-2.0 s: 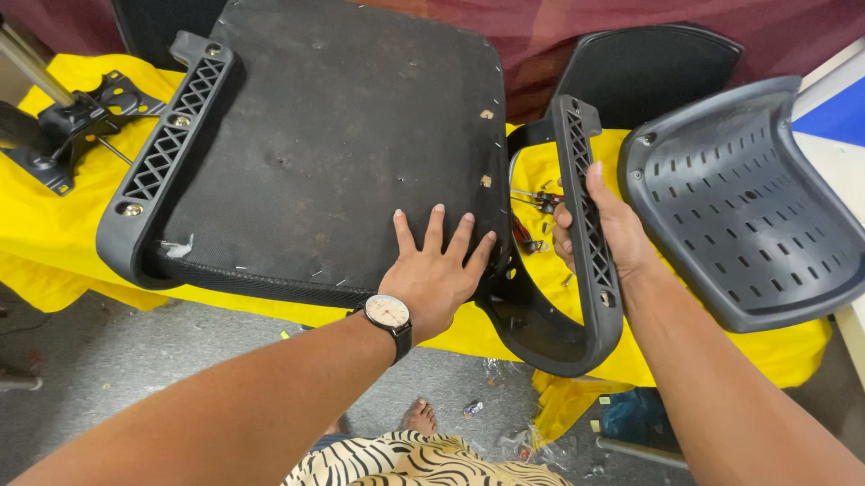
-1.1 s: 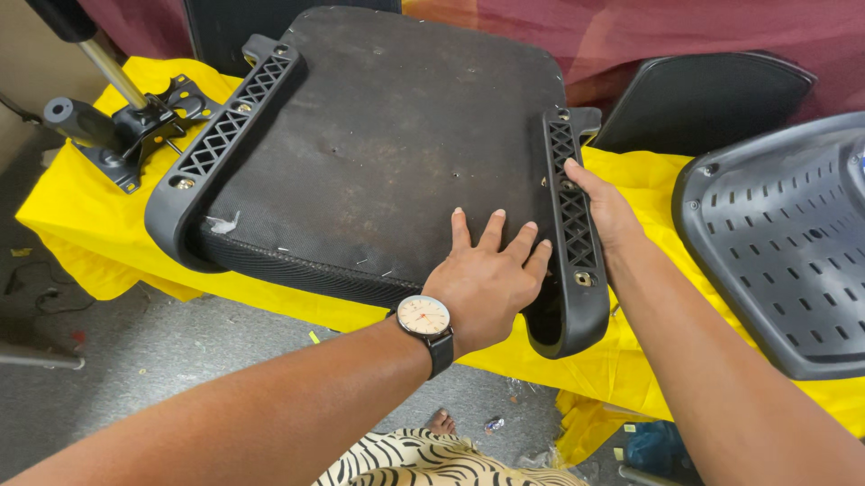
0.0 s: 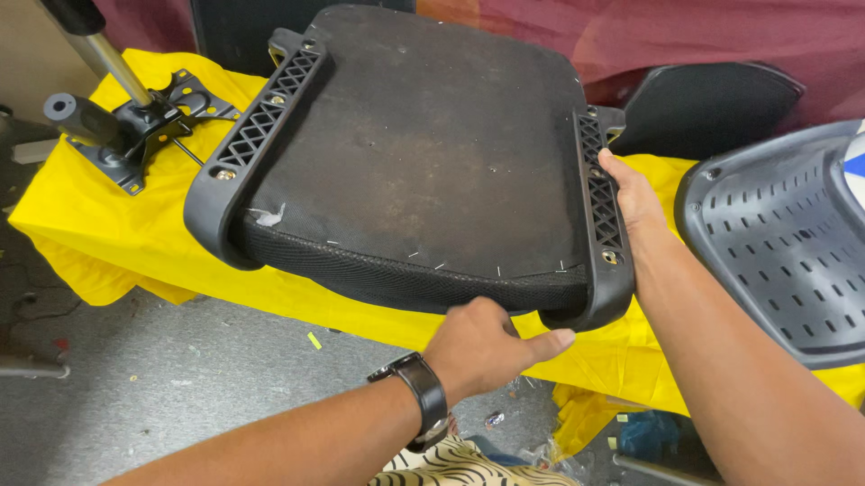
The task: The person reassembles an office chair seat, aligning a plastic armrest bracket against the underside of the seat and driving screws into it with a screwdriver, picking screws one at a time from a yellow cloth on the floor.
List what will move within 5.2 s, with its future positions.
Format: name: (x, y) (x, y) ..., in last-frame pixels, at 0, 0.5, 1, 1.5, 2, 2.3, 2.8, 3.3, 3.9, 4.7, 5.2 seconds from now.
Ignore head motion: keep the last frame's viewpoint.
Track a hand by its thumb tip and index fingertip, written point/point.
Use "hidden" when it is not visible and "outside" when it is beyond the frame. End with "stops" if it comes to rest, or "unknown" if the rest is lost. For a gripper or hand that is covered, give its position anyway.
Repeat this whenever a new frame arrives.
black plastic loop armrest: (600, 216) (587, 208) (576, 208) (575, 179) (553, 186) (557, 190) (548, 201) (540, 204) (541, 204) (534, 201) (543, 198)
black office chair seat: (419, 159) (430, 150) (397, 153) (390, 157) (365, 153) (391, 167) (380, 163) (377, 156) (384, 156) (370, 165) (386, 163)
left hand: (554, 348)/(498, 362) (580, 264)/(577, 273) (593, 286)/(571, 307) (607, 282)/(603, 262) (616, 291)/(604, 267) (623, 253)/(607, 225) (613, 190)/(584, 207) (570, 179)/(530, 187) (541, 181)/(528, 186) (531, 172)/(530, 176) (525, 171)/(526, 186)
right hand: (605, 154)/(579, 169) (594, 149)/(572, 163) (582, 149)/(561, 167) (572, 142)/(559, 166) (558, 146)/(548, 163) (558, 149)/(549, 167) (550, 142)/(531, 165) (545, 145)/(525, 160) (544, 148)/(534, 167) (531, 149)/(525, 173) (561, 235)/(562, 228)

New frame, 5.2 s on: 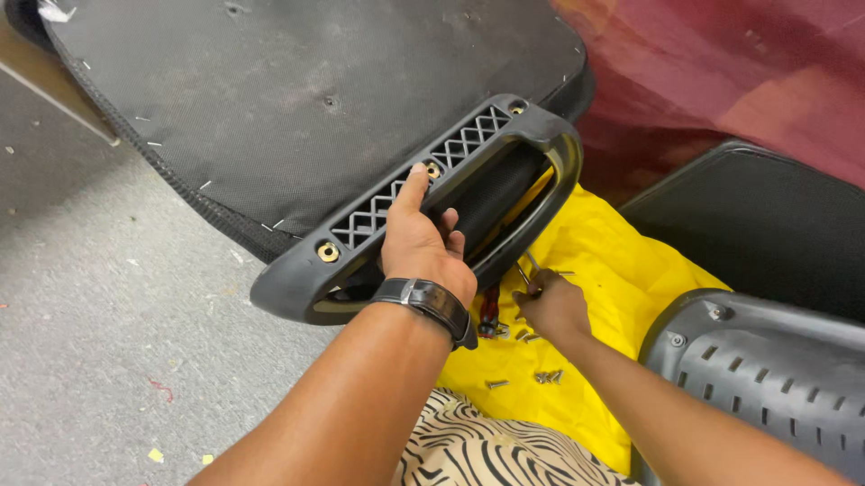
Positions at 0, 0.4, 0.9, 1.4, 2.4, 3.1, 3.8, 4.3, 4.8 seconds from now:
black office chair seat: (318, 84) (315, 79) (315, 81) (311, 82) (320, 86) (324, 67) (321, 74) (325, 79) (332, 80)
metal screw: (565, 273) (565, 273) hidden hidden hidden (591, 232) (528, 173) (522, 180) hidden
left hand: (418, 166)/(424, 187) (414, 163)/(420, 190) (414, 164)/(422, 191) (416, 163)/(422, 194) (414, 160)/(421, 189) (414, 161)/(420, 193) (421, 159)/(418, 189) (431, 164)/(426, 193) (439, 169)/(447, 196)
right hand: (519, 295)/(534, 290) (525, 321)/(526, 306) (529, 286)/(533, 265) (531, 272)/(527, 267) (594, 280)/(594, 272) (593, 234)/(593, 210) (504, 106)/(511, 136) (515, 101)/(511, 148) (470, 129)/(462, 164)

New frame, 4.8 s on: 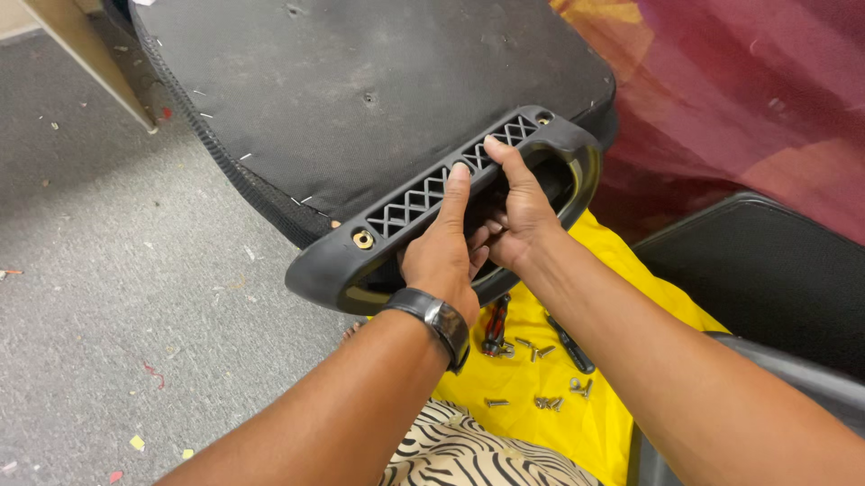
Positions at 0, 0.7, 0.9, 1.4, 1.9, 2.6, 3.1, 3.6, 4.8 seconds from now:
black plastic loop armrest: (453, 213) (438, 214) (436, 216) (439, 216) (425, 232) (433, 231) stops
black office chair seat: (368, 81) (345, 82) stops
metal screw: hidden hidden hidden hidden (432, 120) (337, 238) (331, 240) (330, 242) hidden
left hand: (462, 171)/(467, 201) (426, 193)/(414, 206) (420, 194)/(408, 205) (407, 188)/(409, 223) (408, 192)/(415, 222) (403, 191)/(408, 219) (400, 193)/(410, 221) stops
right hand: (494, 138)/(483, 172) (501, 131)/(465, 152) (498, 136)/(467, 160) (504, 144)/(484, 191) (428, 140)/(410, 116) (349, 236)/(341, 214) (344, 235)/(340, 215) (341, 235)/(335, 220) (327, 249)/(335, 226)

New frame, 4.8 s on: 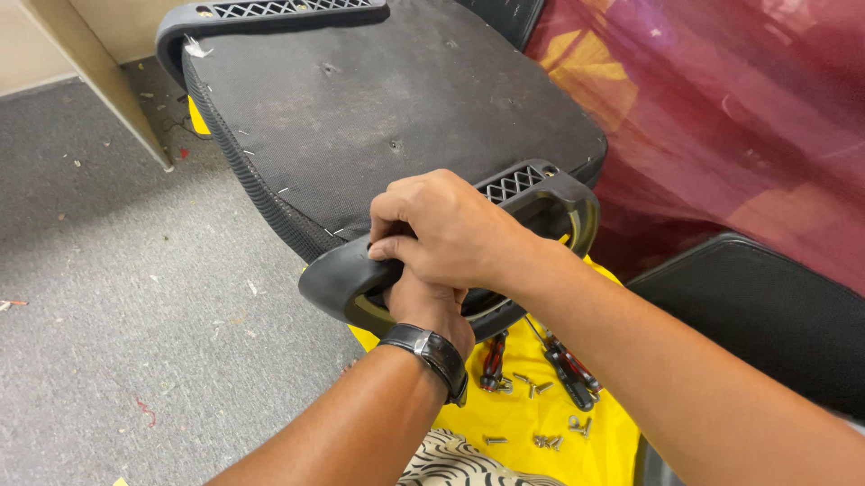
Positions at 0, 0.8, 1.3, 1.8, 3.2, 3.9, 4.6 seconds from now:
left hand: (425, 222)/(425, 244) (424, 229)/(423, 246) (416, 230)/(429, 242) (423, 238)/(429, 257) (428, 232)/(430, 253) (380, 241)/(417, 231) (435, 237)/(432, 256)
right hand: (372, 255)/(379, 236) (372, 256)/(385, 226) (370, 248)/(396, 236) (364, 252)/(398, 247) (379, 251)/(384, 243) (367, 252)/(390, 235) (382, 255)/(378, 240)

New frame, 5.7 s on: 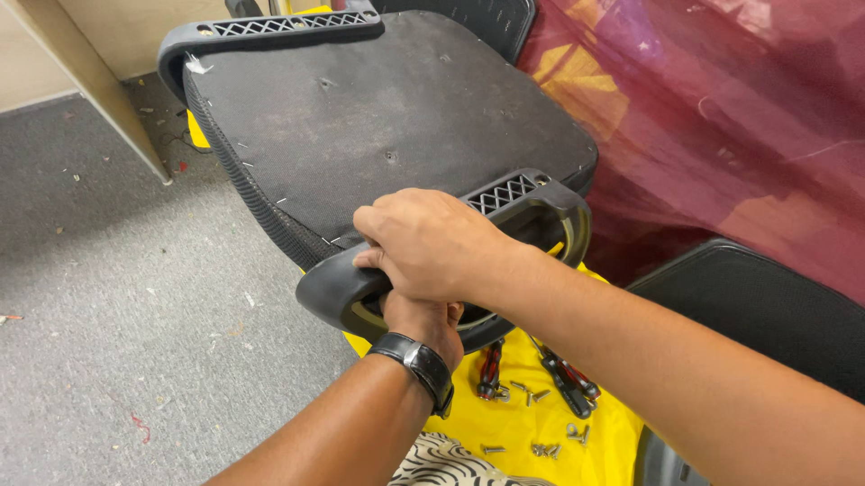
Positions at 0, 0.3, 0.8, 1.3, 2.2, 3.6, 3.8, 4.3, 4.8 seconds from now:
black plastic loop armrest: (446, 258) (447, 255) (447, 258) (452, 258) (459, 264) (469, 261) stops
black-handled screwdriver: (564, 383) (564, 383) (564, 383) (564, 383) (564, 383) (555, 367) (573, 386) (587, 402) (582, 385)
red and black screwdriver: (574, 375) (574, 375) (574, 375) (574, 375) (574, 375) (574, 375) (572, 363) (584, 360) (590, 370)
red and black screwdriver: (489, 367) (489, 367) (489, 367) (489, 367) (489, 367) (489, 367) (489, 367) (489, 367) (531, 351)
left hand: (434, 248)/(430, 267) (425, 253)/(426, 270) (435, 239)/(437, 262) (433, 222)/(437, 246) (364, 234)/(295, 220) (372, 239)/(308, 216) stops
right hand: (360, 263)/(380, 244) (371, 267)/(379, 253) (374, 225)/(420, 238) (492, 204)/(460, 231) (466, 199)/(456, 217) (570, 393)/(570, 367) (580, 409)/(589, 387) (606, 368)/(608, 345) (533, 387)/(532, 377)

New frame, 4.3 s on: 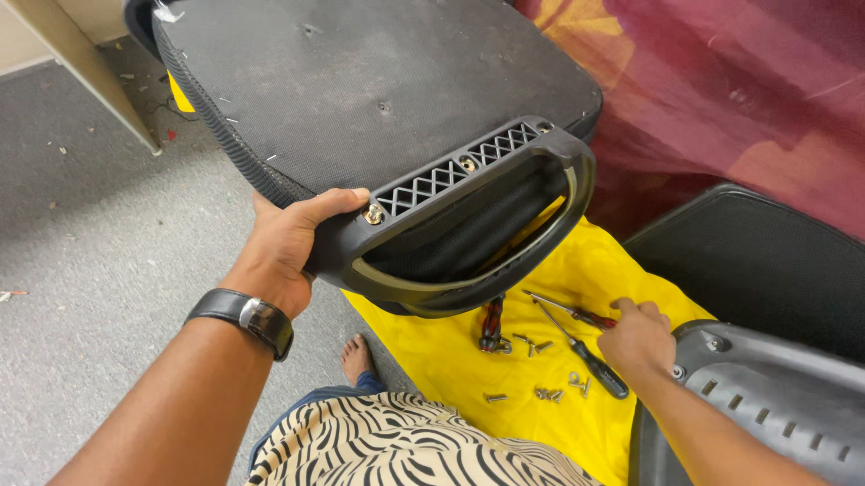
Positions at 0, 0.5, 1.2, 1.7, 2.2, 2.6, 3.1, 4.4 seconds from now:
black office chair seat: (376, 90) (374, 88) (380, 90) (380, 88) (366, 82) stops
black-handled screwdriver: (591, 359) (585, 343) (578, 320) (638, 203) (571, 87) (465, 39) (428, 49) (451, 61)
red and black screwdriver: (492, 320) (533, 310) (563, 346) stops
left hand: (359, 193)/(302, 170) (358, 195)/(298, 170) (363, 194)/(298, 174) (364, 197)/(298, 175) (357, 192)/(284, 174) (358, 186)/(284, 171) (358, 184)/(283, 173) (356, 185)/(265, 187)
right hand: (610, 325)/(613, 302) (536, 345)/(535, 336) (591, 357)/(604, 341) (642, 214)/(652, 197) (606, 82)/(629, 50) (493, 28)/outside (445, 52)/outside (478, 63)/outside

